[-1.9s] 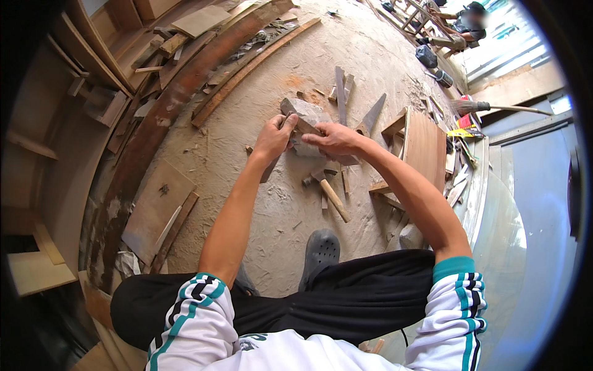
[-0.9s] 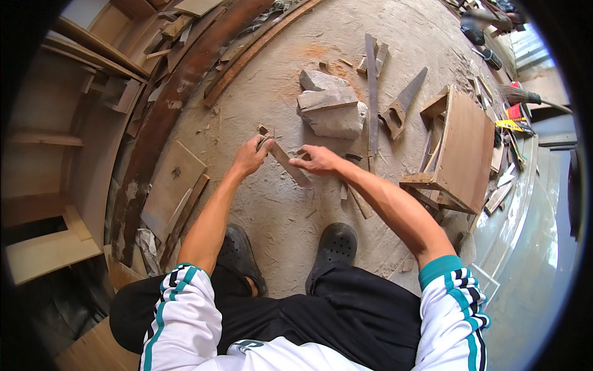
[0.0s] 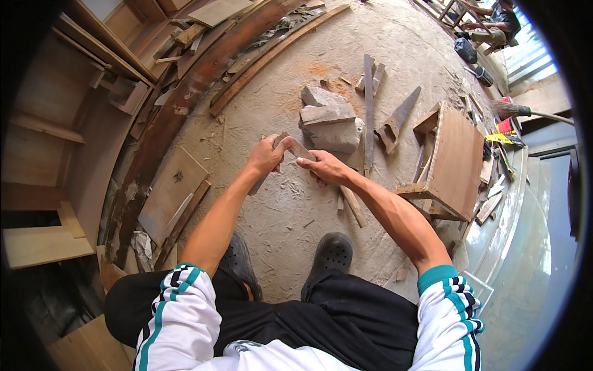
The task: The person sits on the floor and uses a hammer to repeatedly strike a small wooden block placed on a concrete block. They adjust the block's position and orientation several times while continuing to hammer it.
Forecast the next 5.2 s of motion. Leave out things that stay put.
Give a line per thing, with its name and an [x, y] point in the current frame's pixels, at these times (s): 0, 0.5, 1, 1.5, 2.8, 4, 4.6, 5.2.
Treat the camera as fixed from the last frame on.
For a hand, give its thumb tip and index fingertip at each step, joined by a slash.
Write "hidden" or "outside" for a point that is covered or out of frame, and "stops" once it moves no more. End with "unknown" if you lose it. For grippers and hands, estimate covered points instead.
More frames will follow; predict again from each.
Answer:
L-shaped mitered wooden corner: [290, 143] [299, 134] [300, 129] [284, 148] [270, 145] [230, 130] [215, 87] [213, 95]
long dark flat strip: [370, 113] [370, 113] [370, 113] [370, 113] [374, 109] [295, 149] [293, 155] [290, 159]
short pale wooden plank: [328, 114] [328, 114] [328, 114] [328, 114] [230, 126] hidden [221, 146] [221, 146]
left hand: [292, 139]/[284, 150] [292, 132]/[293, 148] [292, 138]/[291, 150] [276, 142]/[267, 153] [234, 137]/[216, 132] [229, 151]/[216, 145] [213, 108]/[202, 104] [222, 124]/[211, 127]
right hand: [297, 160]/[304, 165] [309, 154]/[315, 164] [307, 146]/[318, 156] [306, 160]/[312, 173] [372, 142]/[383, 141] [311, 208]/[316, 214] [309, 221]/[317, 225] [301, 223]/[311, 228]

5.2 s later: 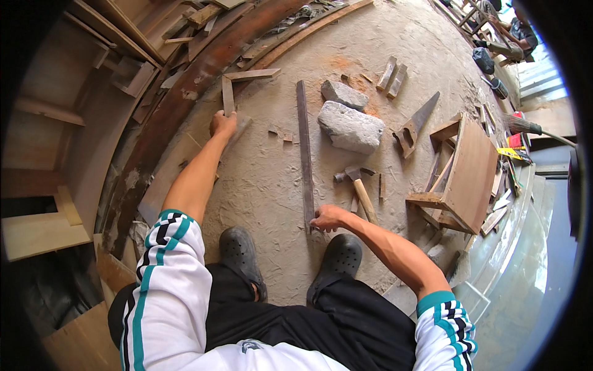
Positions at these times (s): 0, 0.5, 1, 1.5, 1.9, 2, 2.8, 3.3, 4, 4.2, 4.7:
L-shaped mitered wooden corner: [229, 79] [250, 78] [396, 122] [434, 255] [404, 298] [399, 302] [386, 315] stops
short brown wooden block: [386, 73] [386, 73] [386, 73] [386, 73] [386, 73] [386, 73] [386, 73] [386, 73] [386, 73] [388, 71] [391, 92]
short brown wooden block: [397, 81] [397, 81] [397, 81] [397, 81] [397, 81] [397, 81] [397, 81] [397, 81] [397, 81] [399, 76] [400, 95]
left hand: [236, 111]/[224, 112] [215, 116]/[221, 114] [337, 114]/[340, 118] [417, 215]/[397, 210] [403, 257]/[391, 258] [401, 256]/[391, 256] [373, 133]/[369, 123] [340, 141]/[353, 123] [335, 142]/[352, 119] [332, 143]/[349, 120] [335, 138]/[352, 117]
right hand: [313, 221]/[322, 227] [319, 164]/[324, 163] [393, 159]/[391, 158] [415, 270]/[418, 268] [388, 302]/[385, 305] [384, 306]/[381, 308] [470, 180]/[471, 185] [483, 187]/[491, 202] [383, 83]/[399, 83] [376, 85]/[397, 82] [383, 102]/[394, 108]

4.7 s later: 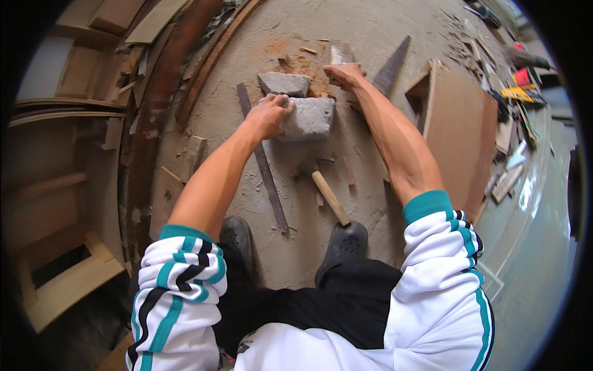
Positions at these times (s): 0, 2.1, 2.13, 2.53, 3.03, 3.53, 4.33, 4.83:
L-shaped mitered wooden corner: [393, 292] [393, 292] [393, 292] [331, 189] [298, 210] [261, 201] [227, 184] [217, 186]
short brown wooden block: [336, 58] [298, 142] [298, 142] [302, 138] [289, 133] [217, 143] [204, 214] [208, 216]
short brown wooden block: [347, 58] [291, 161] [291, 162] stops
left hand: [281, 134]/[294, 105] [308, 132]/[306, 129] [309, 133]/[307, 129] [315, 137]/[316, 130] [304, 128]/[302, 125] [225, 119]/[227, 119] [206, 190]/[207, 190] [219, 196]/[210, 196]
right hand: [330, 72]/[349, 73] [397, 270]/[403, 257] [397, 264]/[401, 251] [308, 204]/[299, 197] [282, 212]/[288, 207] [245, 211]/[244, 205] [215, 185]/[223, 185] [206, 162]/[222, 166]

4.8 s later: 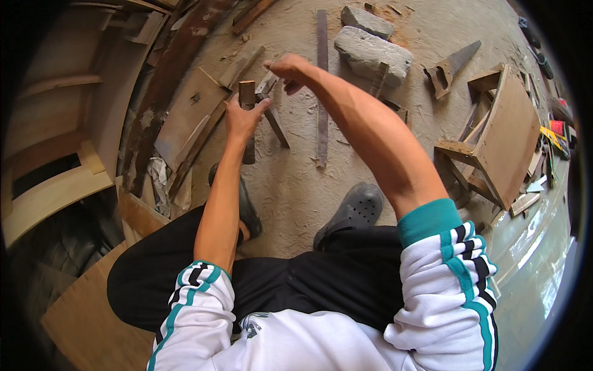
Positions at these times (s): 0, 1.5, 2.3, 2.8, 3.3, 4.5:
L-shaped mitered wooden corner: [263, 96] [285, 103] stops
short brown wooden block: [247, 121] [267, 103] [273, 102] [278, 101] [273, 101] [275, 96]
short brown wooden block: [378, 83] [358, 95] [298, 118] [299, 116] [291, 114] [308, 126]
left hand: [271, 101]/[258, 100] [281, 102]/[274, 102] [286, 104]/[283, 95] [289, 106]/[284, 100] [283, 106]/[283, 101] [289, 101]/[279, 102]
right hand: [266, 64]/[279, 76] [354, 88]/[360, 88] [303, 122]/[314, 101] [307, 127]/[316, 114] [301, 125]/[309, 116] [330, 164]/[335, 144]

